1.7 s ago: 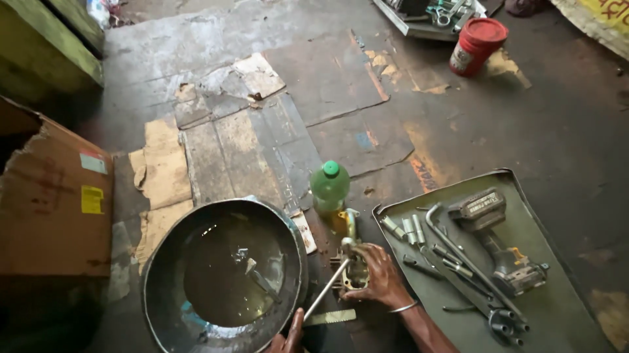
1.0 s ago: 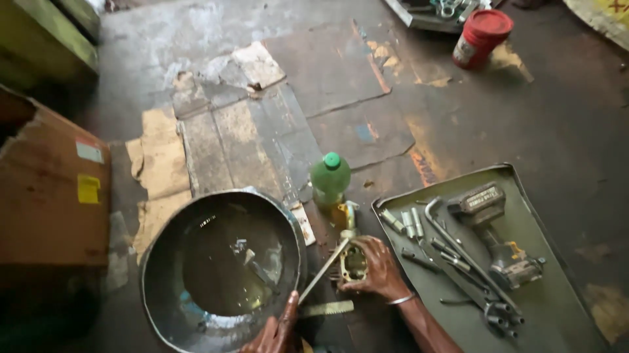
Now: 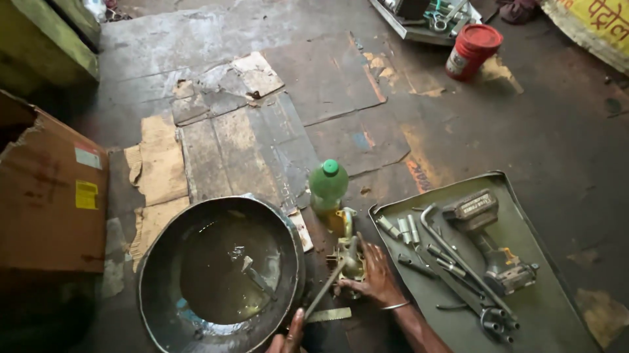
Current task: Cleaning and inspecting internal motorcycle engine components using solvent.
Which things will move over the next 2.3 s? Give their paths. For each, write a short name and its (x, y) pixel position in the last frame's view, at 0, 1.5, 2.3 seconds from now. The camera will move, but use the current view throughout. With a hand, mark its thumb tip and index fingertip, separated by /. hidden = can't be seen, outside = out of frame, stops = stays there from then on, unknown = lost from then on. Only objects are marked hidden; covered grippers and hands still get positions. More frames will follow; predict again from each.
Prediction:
left hand: (287, 340)/(298, 318) (291, 334)/(301, 313) (302, 321)/(305, 308)

